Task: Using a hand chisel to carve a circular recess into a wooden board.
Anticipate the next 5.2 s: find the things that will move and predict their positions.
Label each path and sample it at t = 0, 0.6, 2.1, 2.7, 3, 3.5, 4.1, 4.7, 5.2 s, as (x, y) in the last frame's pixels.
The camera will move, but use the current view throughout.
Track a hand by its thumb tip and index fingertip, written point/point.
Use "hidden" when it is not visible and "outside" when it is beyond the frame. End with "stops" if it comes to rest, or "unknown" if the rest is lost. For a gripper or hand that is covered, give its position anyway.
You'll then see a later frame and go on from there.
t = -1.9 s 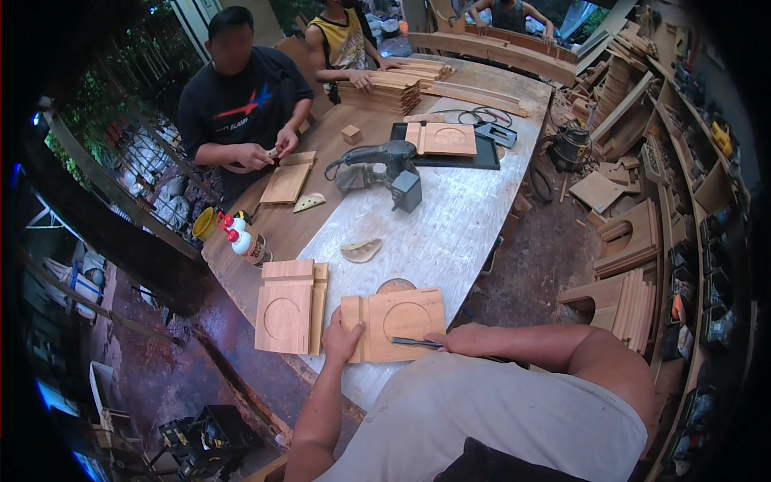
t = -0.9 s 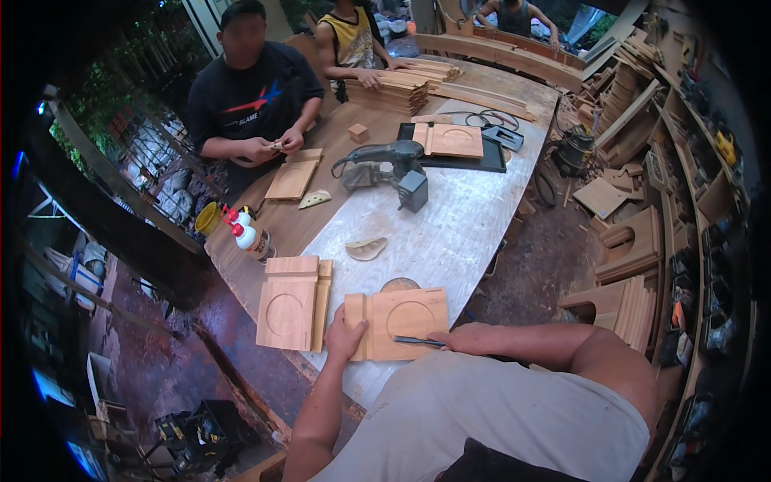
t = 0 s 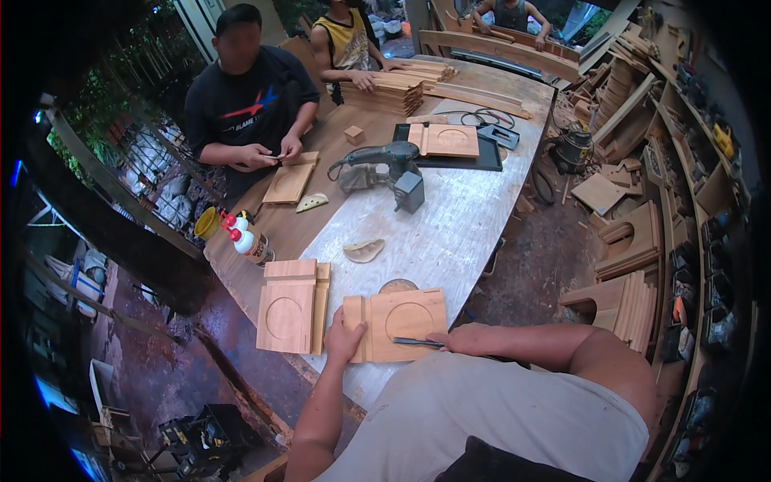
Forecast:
hand chisel: (419, 342) (419, 342) (426, 340) (424, 338) (425, 337) (427, 336) (430, 330) (423, 319) (417, 322)
right hand: (440, 349)/(432, 334) (439, 350)/(432, 335) (450, 347)/(437, 335) (448, 344)/(434, 332) (450, 342)/(435, 331) (450, 337)/(434, 327) (451, 325)/(434, 318) (445, 316)/(429, 310) (443, 323)/(419, 312)

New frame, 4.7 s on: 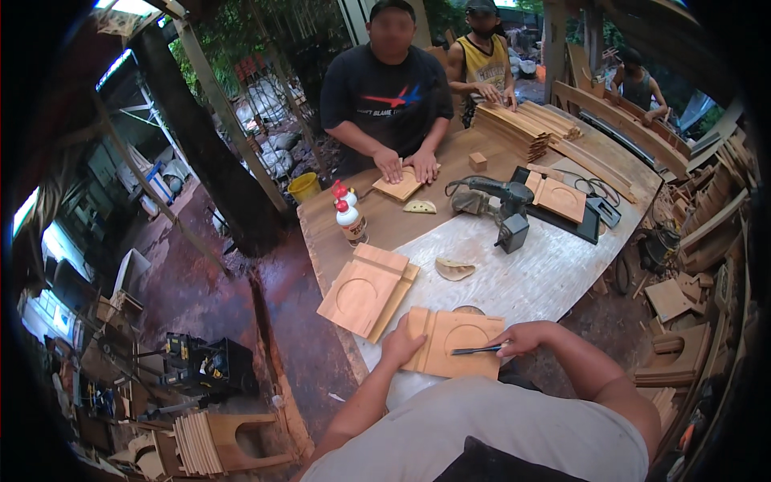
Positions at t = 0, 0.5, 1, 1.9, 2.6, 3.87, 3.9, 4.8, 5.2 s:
right hand: (499, 355)/(487, 345) (493, 361)/(477, 343) (494, 362)/(475, 344) (489, 366)/(474, 339) stops

